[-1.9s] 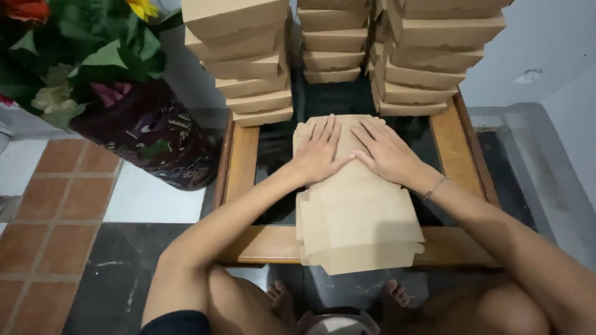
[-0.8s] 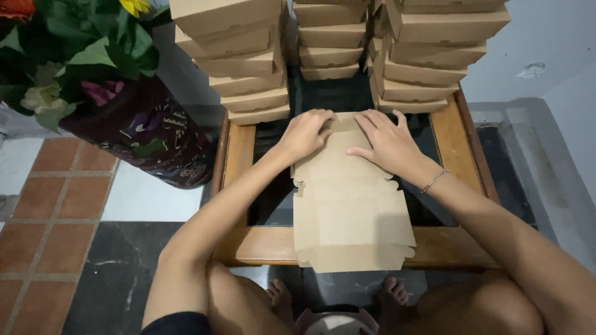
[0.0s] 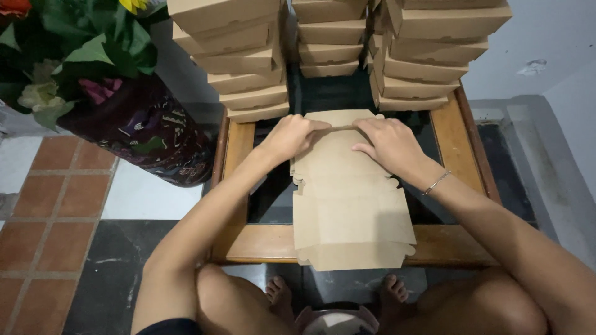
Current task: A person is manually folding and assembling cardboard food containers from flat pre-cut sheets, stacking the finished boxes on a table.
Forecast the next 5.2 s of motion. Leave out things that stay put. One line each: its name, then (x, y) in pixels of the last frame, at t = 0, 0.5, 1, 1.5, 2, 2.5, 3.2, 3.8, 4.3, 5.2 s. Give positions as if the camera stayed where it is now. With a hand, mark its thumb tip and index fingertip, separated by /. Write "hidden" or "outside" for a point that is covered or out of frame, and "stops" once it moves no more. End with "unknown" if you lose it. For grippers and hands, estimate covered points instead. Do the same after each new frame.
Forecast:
left hand: (313, 132)/(327, 129) (304, 141)/(322, 137) (341, 179)/(331, 134) (379, 172)/(358, 132) (390, 175)/(378, 132) (358, 177)/(348, 132) (320, 167)/(308, 125) (319, 169)/(313, 129) (341, 169)/(316, 130) (366, 174)/(355, 135)
right hand: (352, 147)/(355, 126) (363, 142)/(357, 137) (357, 159)/(354, 136) (360, 172)/(358, 154) (366, 157)/(364, 135) (369, 162)/(369, 139) (318, 158)/(322, 131) (315, 160)/(312, 131) (365, 156)/(371, 130) (368, 158)/(379, 127)

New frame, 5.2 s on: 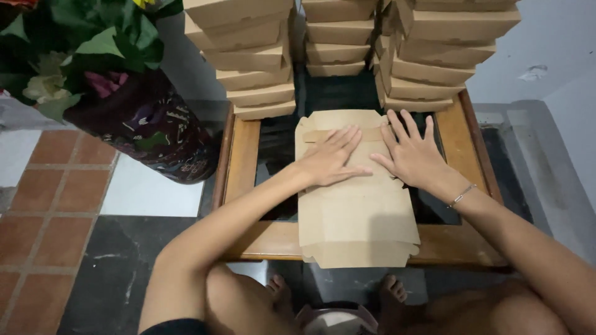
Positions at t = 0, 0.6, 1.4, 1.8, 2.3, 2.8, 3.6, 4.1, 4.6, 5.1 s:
flat die-cut cardboard box sheet: (354, 187) (353, 186) (353, 185) (353, 186) (354, 185) (353, 183) (364, 189) (406, 168) (398, 177) (400, 175)
left hand: (372, 173)/(361, 134) (326, 169)/(315, 125) (335, 163)/(318, 128) (403, 181)/(385, 128) (364, 171)/(353, 132) (333, 158)/(316, 125) (323, 129)/(324, 134) (325, 197)/(317, 154) (322, 245)/(323, 218) (319, 229)/(313, 220)
right hand: (373, 158)/(384, 127) (325, 161)/(327, 131) (374, 158)/(379, 130) (376, 158)/(385, 129) (375, 158)/(388, 129) (385, 161)/(397, 135) (413, 193)/(419, 196) (430, 110)/(432, 92) (344, 192)/(336, 167) (343, 183)/(326, 175)

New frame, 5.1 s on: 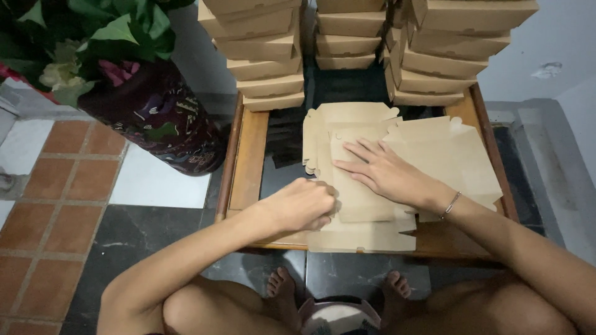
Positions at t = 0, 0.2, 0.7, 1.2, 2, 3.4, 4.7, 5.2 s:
flat die-cut cardboard box sheet: (410, 169) (409, 170) (409, 169) (412, 167) (408, 170) (403, 159) (407, 161) (387, 163)
left hand: (327, 221)/(321, 212) (327, 216)/(320, 213) (330, 203)/(322, 208) (334, 204)/(333, 186) (334, 196)/(345, 160) (332, 197)/(344, 166) (355, 210)/(346, 198) (335, 229)/(326, 203)
right hand: (352, 176)/(335, 168) (352, 176)/(336, 168) (356, 181)/(342, 179) (358, 204)/(352, 205) (354, 220)/(340, 212) (368, 229)/(345, 207) (392, 223)/(382, 189) (370, 219)/(374, 201)

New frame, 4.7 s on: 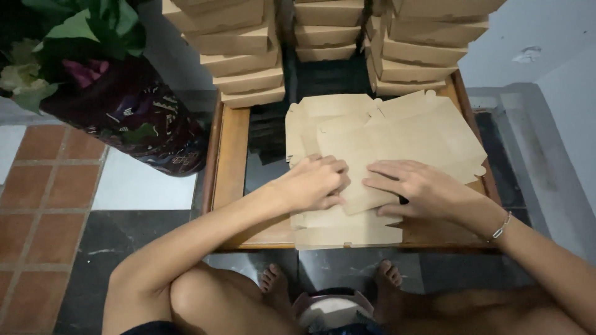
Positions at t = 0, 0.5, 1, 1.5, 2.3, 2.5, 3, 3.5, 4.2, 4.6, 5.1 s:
flat die-cut cardboard box sheet: (391, 152) (371, 155) stops
left hand: (341, 204)/(332, 192) (322, 225)/(312, 198) (328, 211)/(321, 205) (327, 195)/(325, 197) (342, 193)/(349, 152) (340, 186)/(350, 153) (337, 175)/(348, 148) (335, 171)/(345, 152) (342, 194)/(347, 140) (369, 198)/(373, 131) (338, 203)/(345, 139)
right hand: (379, 215)/(368, 181) (357, 212)/(361, 194) (348, 207)/(356, 203) (347, 188)/(360, 194) (352, 196)/(356, 170) (359, 195)/(361, 167) (345, 200)/(345, 157) (312, 204)/(298, 135) (365, 195)/(366, 122) (361, 193)/(366, 122) (366, 190)/(374, 124)

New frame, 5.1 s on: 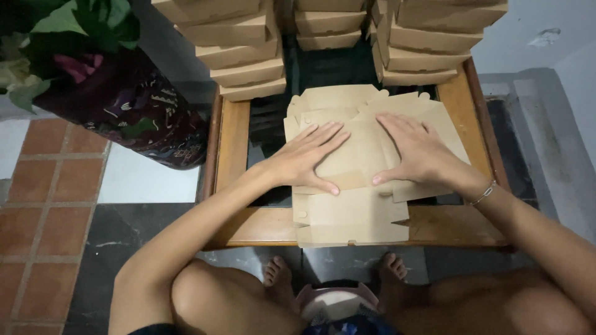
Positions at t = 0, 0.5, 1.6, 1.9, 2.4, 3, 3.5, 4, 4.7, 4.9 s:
flat die-cut cardboard box sheet: (375, 148) (375, 149) (348, 148) stops
left hand: (341, 200)/(349, 133) (343, 205)/(344, 157) (338, 199)/(335, 187) (336, 192)/(335, 186) (342, 186)/(335, 183) (349, 173)/(343, 157) (344, 172)/(349, 127) stops
right hand: (370, 186)/(379, 116) (391, 210)/(378, 151) (357, 195)/(356, 186) (357, 188)/(365, 189) (351, 172)/(349, 167) (348, 172)/(349, 158) (357, 177)/(362, 159) (352, 183)/(360, 158) (340, 191)/(342, 147) (355, 187)/(369, 151)

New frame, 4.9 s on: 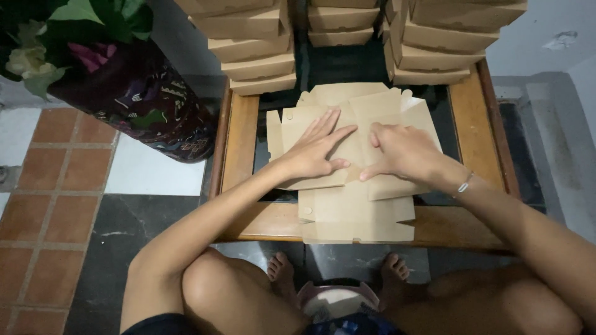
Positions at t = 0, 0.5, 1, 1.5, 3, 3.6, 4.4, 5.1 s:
flat die-cut cardboard box sheet: (357, 144) (356, 144) (356, 144) (355, 144) (329, 153) (327, 149) stops
left hand: (349, 166)/(355, 128) (356, 179)/(356, 113) (372, 178)/(375, 105) (345, 187)/(343, 117) (365, 191)/(354, 192) (361, 171)/(362, 170) (359, 176)/(380, 149) (357, 177)/(367, 144)
right hand: (363, 185)/(378, 150) (374, 179)/(390, 152) (376, 178)/(390, 156) (385, 188)/(395, 162) (378, 193)/(374, 187) (376, 174)/(371, 168) (376, 178)/(383, 143) (367, 187)/(369, 123)

